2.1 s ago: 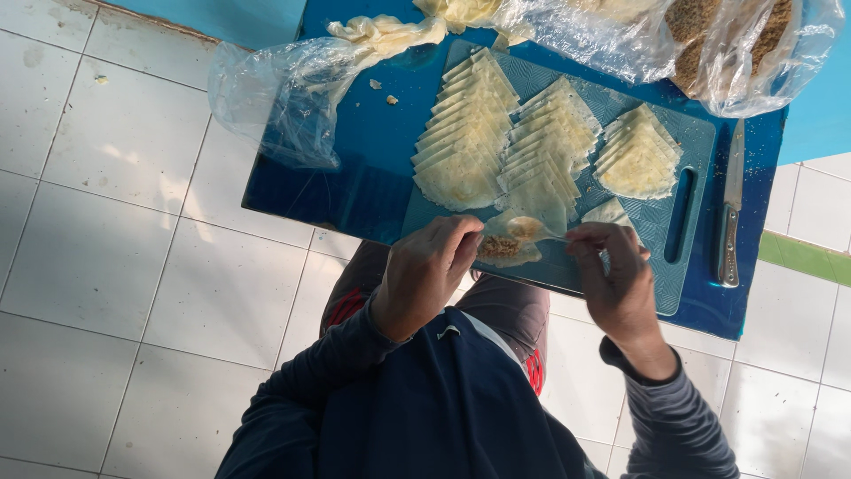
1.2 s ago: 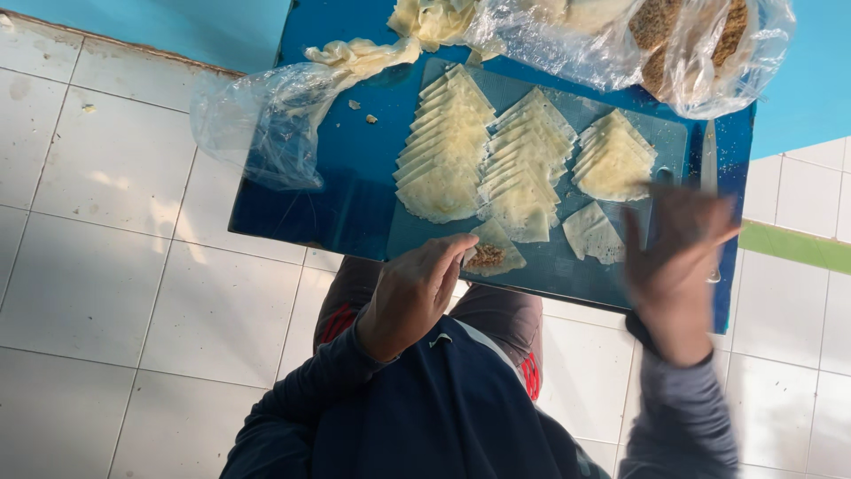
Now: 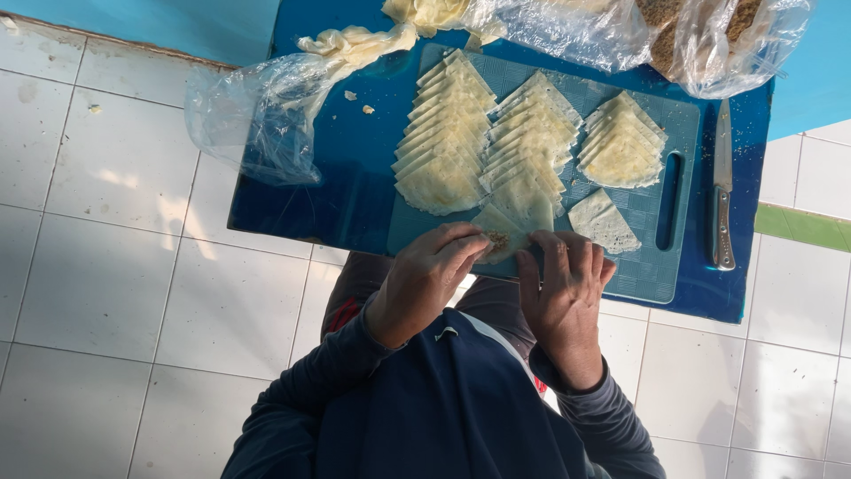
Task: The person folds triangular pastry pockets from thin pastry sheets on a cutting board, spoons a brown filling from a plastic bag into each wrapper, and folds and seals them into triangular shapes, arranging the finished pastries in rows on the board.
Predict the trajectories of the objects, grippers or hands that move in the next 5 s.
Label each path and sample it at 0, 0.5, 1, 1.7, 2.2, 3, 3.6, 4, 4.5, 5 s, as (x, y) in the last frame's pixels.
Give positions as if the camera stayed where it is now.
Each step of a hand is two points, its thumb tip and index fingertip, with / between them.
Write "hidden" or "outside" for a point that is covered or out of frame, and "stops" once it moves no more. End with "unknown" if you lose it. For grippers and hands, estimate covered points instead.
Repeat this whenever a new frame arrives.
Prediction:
left hand: (478, 257)/(483, 238) (479, 258)/(484, 239) (482, 260)/(488, 244) (483, 280)/(489, 247) (483, 284)/(487, 250) (483, 269)/(486, 251) (494, 248)/(487, 229) (485, 248)/(493, 231) (490, 257)/(483, 242) (492, 247)/(483, 235)
right hand: (520, 254)/(535, 234) (523, 260)/(531, 252) (500, 262)/(512, 251) (496, 280)/(504, 254) (502, 269)/(501, 256) (503, 264)/(505, 256) (504, 257)/(504, 247) (495, 265)/(499, 251) (495, 267)/(504, 246) (504, 255)/(514, 235)

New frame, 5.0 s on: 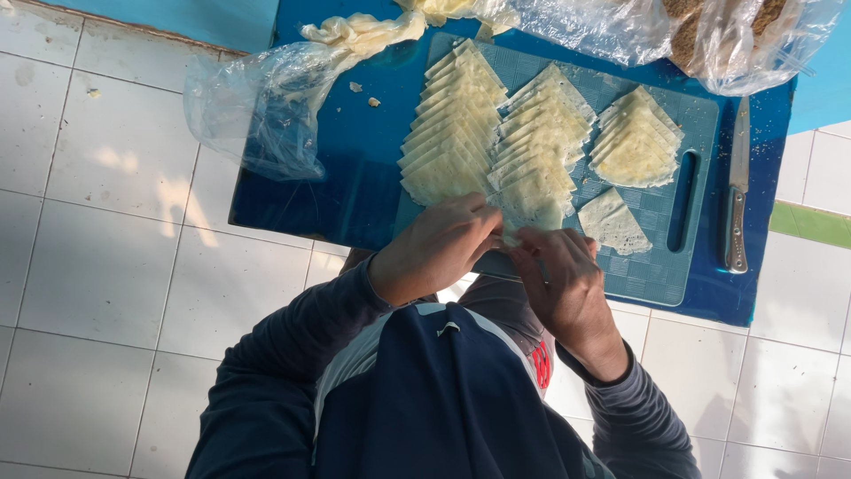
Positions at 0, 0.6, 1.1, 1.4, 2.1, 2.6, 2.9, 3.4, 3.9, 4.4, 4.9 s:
thin triangular pastry wrapper: (509, 239) (506, 237) (507, 234) (500, 246) (506, 242) (516, 271) hidden hidden hidden hidden hidden
thin triangular pastry wrapper: hidden hidden hidden hidden hidden (533, 210) (533, 210) (533, 210) (521, 196) (505, 225) (496, 242)
left hand: (499, 245)/(490, 232) (500, 247)/(489, 235) (501, 242)/(493, 228) (491, 256)/(484, 252) (486, 247)/(490, 229) (498, 277)/(505, 233) (427, 239)/(429, 204) (433, 230)/(427, 199) (479, 235)/(484, 211) (485, 241)/(480, 224) (478, 243)/(469, 233)
right hand: (511, 254)/(522, 234) (513, 253)/(518, 233) (516, 246)/(518, 231) (509, 259)/(511, 245) (504, 263)/(513, 219) (514, 280)/(528, 265) (471, 309)/(475, 285) (486, 323)/(482, 302) (524, 225)/(522, 203) (512, 250)/(511, 237) (777, 137)/(773, 127)

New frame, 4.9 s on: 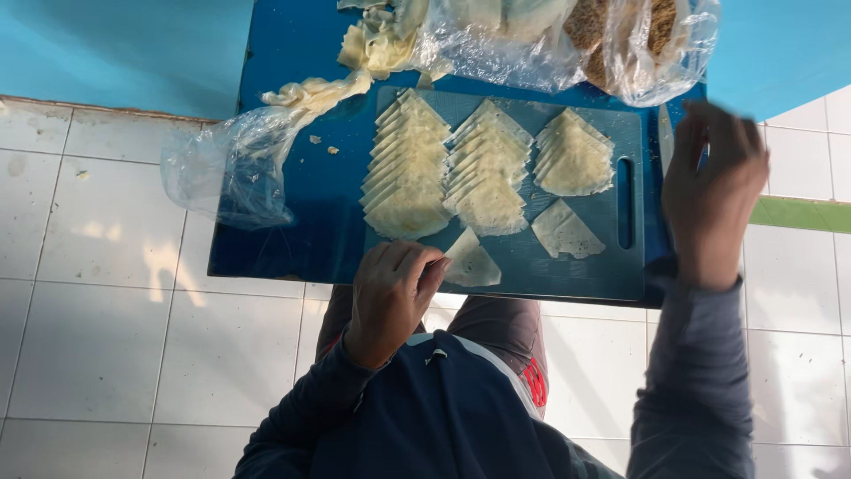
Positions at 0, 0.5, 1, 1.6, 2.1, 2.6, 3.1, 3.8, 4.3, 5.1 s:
small metal spoon: hidden hidden hidden (675, 84) (513, 234) (486, 270) (493, 253) (495, 271) (608, 203) hidden
right hand: (696, 136)/(689, 127) (665, 69)/(677, 60) (694, 54)/(688, 51) (711, 63)/(705, 60) (557, 243)/(548, 235) (528, 277)/(517, 271) (536, 263)/(530, 258) (539, 283)/(527, 282) (657, 231)/(648, 240) (510, 278)/(509, 257)

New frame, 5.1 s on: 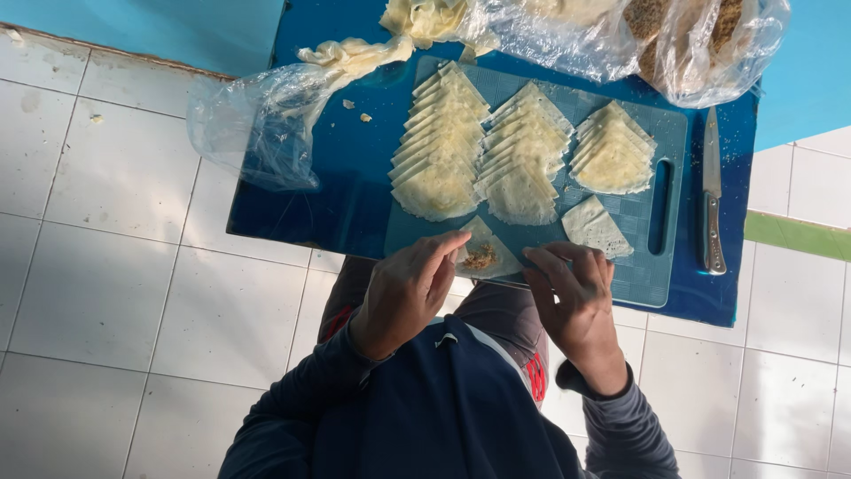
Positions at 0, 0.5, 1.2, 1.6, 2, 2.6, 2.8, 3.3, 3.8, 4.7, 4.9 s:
left hand: (454, 258)/(462, 232) (468, 259)/(474, 234) (473, 275)/(472, 256) (475, 272)/(472, 252) (473, 266)/(470, 255) (471, 254)/(465, 247) (470, 276)/(465, 256) (471, 255)/(463, 247) (468, 245)/(459, 239) (471, 251)/(461, 239) (466, 253)/(463, 241)
right hand: (528, 272)/(531, 250) (504, 264)/(506, 256) (483, 285)/(482, 261) (481, 287)/(483, 259) (489, 259)/(488, 250) (482, 275)/(484, 258) (482, 268)/(483, 252) (481, 269)/(484, 255) (481, 262)/(484, 243) (486, 253)/(487, 230) (487, 255)/(488, 240)

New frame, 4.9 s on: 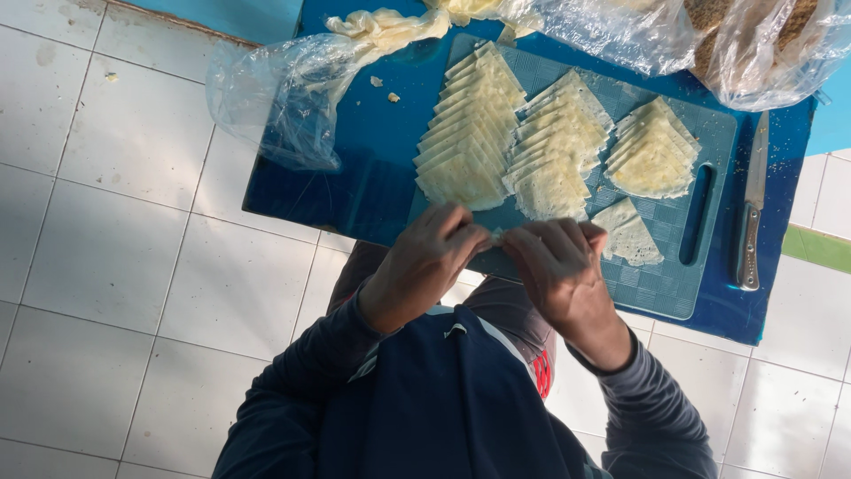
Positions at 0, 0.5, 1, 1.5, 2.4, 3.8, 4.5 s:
thin triangular pastry wrapper: hidden hidden (467, 183) (467, 183) (445, 163) (507, 241) (507, 241)
left hand: (486, 247)/(483, 234) (480, 237)/(484, 210) (473, 241)/(480, 217) (424, 202)/(420, 178) (444, 184)/(434, 174) (478, 237)/(475, 225) (478, 232)/(471, 225)
right hand: (507, 251)/(510, 235) (496, 257)/(508, 210) (516, 255)/(518, 236) (475, 258)/(477, 239) (457, 188)/(465, 168) (820, 75)/(823, 68) (781, 63)/(771, 61)

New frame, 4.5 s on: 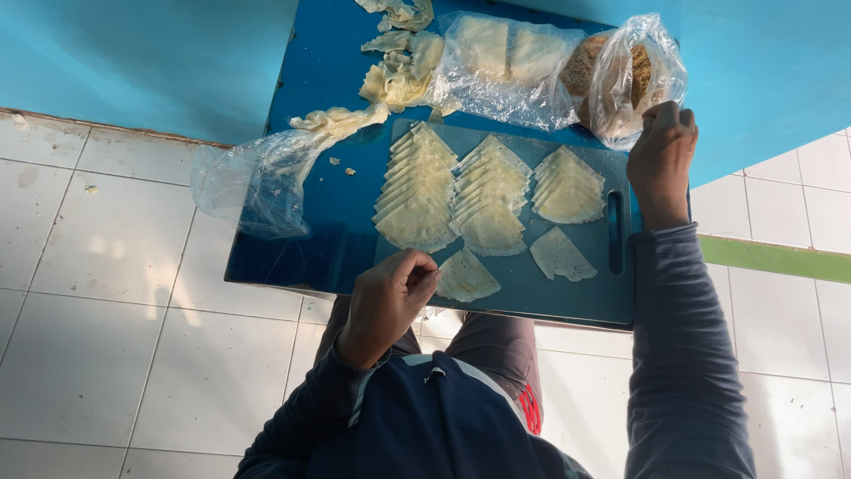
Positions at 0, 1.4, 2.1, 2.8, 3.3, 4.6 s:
small metal spoon: hidden (488, 275) (485, 276) (492, 274) (698, 126) hidden
left hand: (439, 275)/(432, 270) (440, 275)/(434, 265) (442, 274)/(435, 265) (442, 274)/(435, 264) (439, 278)/(433, 267) (449, 284)/(451, 265)
right hand: (651, 111)/(643, 110) (522, 282)/(516, 277) (519, 286)/(511, 276) (526, 278)/(521, 275) (745, 176)/(729, 163) (498, 286)/(499, 280)

